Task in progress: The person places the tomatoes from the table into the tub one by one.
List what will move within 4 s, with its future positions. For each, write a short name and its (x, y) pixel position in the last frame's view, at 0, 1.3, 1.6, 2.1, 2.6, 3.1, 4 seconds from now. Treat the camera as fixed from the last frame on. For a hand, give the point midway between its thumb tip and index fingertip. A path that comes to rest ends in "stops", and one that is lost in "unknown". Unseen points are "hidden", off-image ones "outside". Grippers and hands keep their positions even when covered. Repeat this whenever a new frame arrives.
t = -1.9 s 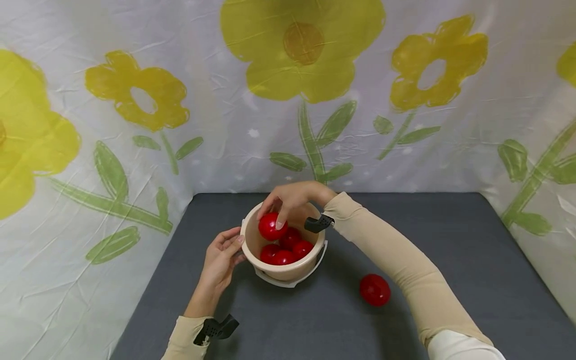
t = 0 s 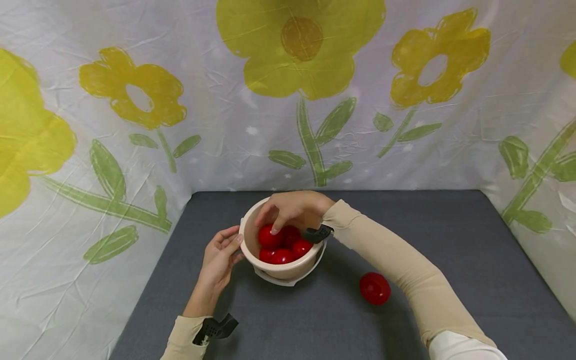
red tomato: (374, 288) (374, 288) (374, 289) (368, 264) (330, 216) (286, 214) (276, 233)
right hand: (259, 228) (361, 261) (362, 279) (358, 256) (322, 208) (278, 207) (266, 227)

